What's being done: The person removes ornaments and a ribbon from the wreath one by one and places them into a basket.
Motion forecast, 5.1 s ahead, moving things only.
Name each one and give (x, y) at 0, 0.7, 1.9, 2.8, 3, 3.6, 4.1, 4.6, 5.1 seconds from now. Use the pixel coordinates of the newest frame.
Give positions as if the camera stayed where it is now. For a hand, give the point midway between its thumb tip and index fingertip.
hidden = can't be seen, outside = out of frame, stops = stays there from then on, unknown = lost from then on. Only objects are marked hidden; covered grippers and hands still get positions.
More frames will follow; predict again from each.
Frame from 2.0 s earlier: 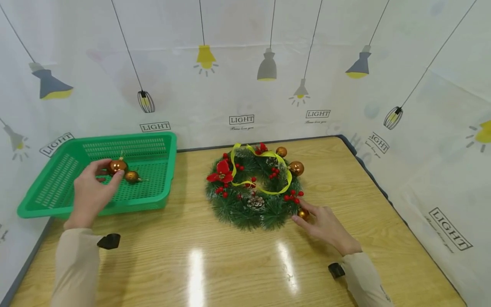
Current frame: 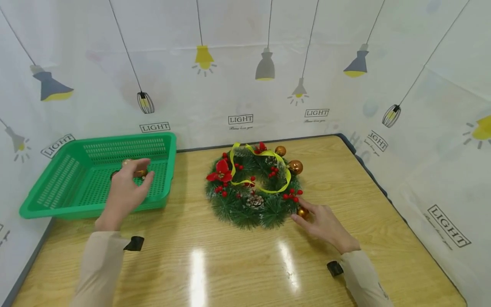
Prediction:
small satin orange ball ornament: (302, 211) (302, 211) (302, 211) (299, 214) (297, 216) (295, 219) (291, 222) (286, 225) (283, 226)
large shiny copper ball ornament: (295, 167) (295, 167) (295, 167) (296, 170) (296, 170) (296, 173) (296, 175) (296, 177) (295, 179)
left hand: (158, 166) (195, 181) (226, 209) (223, 207) (222, 206) (220, 203) (218, 200) (216, 197) (216, 195)
right hand: (292, 203) (292, 203) (293, 204) (290, 206) (288, 208) (286, 211) (283, 213) (281, 215) (279, 217)

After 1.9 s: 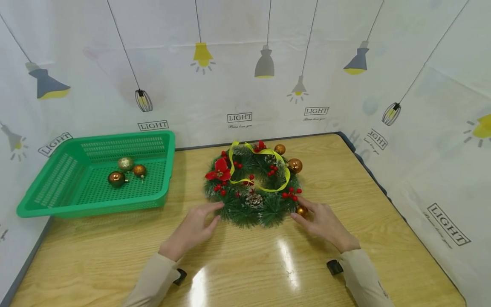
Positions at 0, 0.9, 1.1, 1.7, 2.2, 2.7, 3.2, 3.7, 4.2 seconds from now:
small satin orange ball ornament: (302, 211) (298, 213) (296, 214) (294, 218) (290, 221) (285, 224) (282, 225) (279, 227) (276, 228)
large shiny copper ball ornament: (295, 165) (295, 168) (295, 169) (295, 172) (295, 174) (295, 176) (294, 178) (294, 180) (293, 182)
left hand: (225, 208) (222, 206) (221, 205) (219, 202) (217, 198) (215, 196) (214, 194) (214, 192) (212, 191)
right hand: (292, 202) (289, 205) (288, 206) (285, 209) (282, 212) (280, 214) (278, 216) (275, 217) (282, 210)

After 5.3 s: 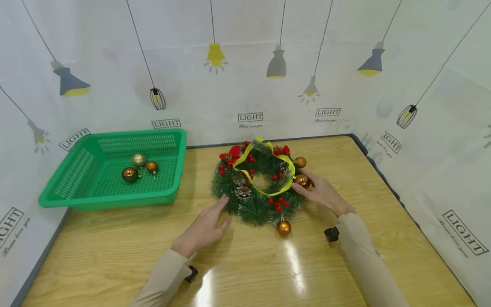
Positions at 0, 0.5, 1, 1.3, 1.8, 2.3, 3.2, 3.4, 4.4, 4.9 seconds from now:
small satin orange ball ornament: (284, 228) (284, 227) (283, 229) (280, 229) (272, 231) (265, 231) (254, 230) (253, 230) (245, 230) (237, 228)
large shiny copper ball ornament: (302, 182) (302, 181) (302, 182) (301, 184) (299, 188) (295, 190) (291, 194) (290, 194) (286, 198) (281, 201)
left hand: (231, 204) (234, 206) (234, 207) (231, 205) (228, 202) (225, 198) (221, 194) (220, 194) (215, 193) (215, 189)
right hand: (295, 176) (294, 174) (294, 176) (294, 179) (294, 186) (294, 192) (293, 196) (293, 197) (291, 202) (290, 207)

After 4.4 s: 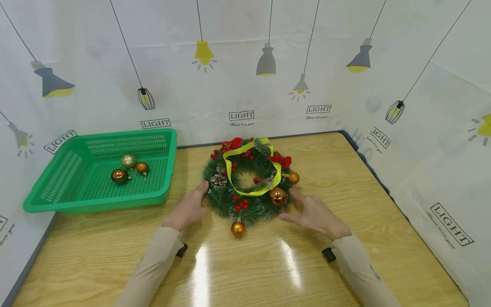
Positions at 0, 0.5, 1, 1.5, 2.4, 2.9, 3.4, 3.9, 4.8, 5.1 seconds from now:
small satin orange ball ornament: (238, 229) (230, 227) (230, 227) (229, 226) (220, 221) (214, 216) (211, 211) (210, 208) hidden hidden
large shiny copper ball ornament: (278, 196) (273, 199) (273, 199) (272, 199) (266, 202) (261, 203) (255, 202) (252, 202) (247, 201) (245, 201)
left hand: (207, 193) (207, 188) (206, 186) (217, 212) (214, 206) (214, 199) (212, 193) (212, 186) (214, 178) (214, 177)
right hand: (283, 200) (282, 204) (288, 201) (287, 174) (286, 181) (287, 187) (286, 191) (286, 195) (286, 200) (286, 202)

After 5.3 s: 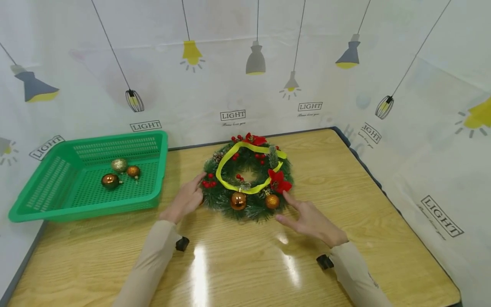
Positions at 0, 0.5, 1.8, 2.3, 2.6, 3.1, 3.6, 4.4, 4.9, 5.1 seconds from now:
small satin orange ball ornament: hidden (198, 199) (199, 194) (195, 192) (192, 188) (187, 176) (165, 174) (125, 170) (108, 173) (104, 171)
left hand: (206, 178) (201, 194) (206, 194) (202, 192) (199, 187) (195, 175) (173, 173) (132, 169) (118, 170) (113, 168)

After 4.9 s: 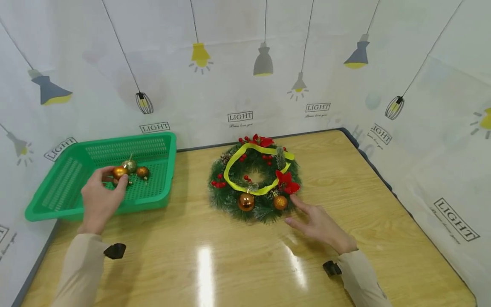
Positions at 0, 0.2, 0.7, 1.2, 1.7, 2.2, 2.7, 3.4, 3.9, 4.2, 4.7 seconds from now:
small satin orange ball ornament: (120, 173) (116, 171) (137, 182) stops
large shiny copper ball ornament: (245, 202) (245, 202) (245, 202) (245, 202) (245, 202) (245, 202) (245, 202) (244, 201) (245, 196) (245, 187) (242, 177)
left hand: (128, 171) (124, 169) (117, 166) (141, 166) (168, 170) (204, 182) (226, 193) (246, 201) (248, 194) (248, 186) (245, 175)

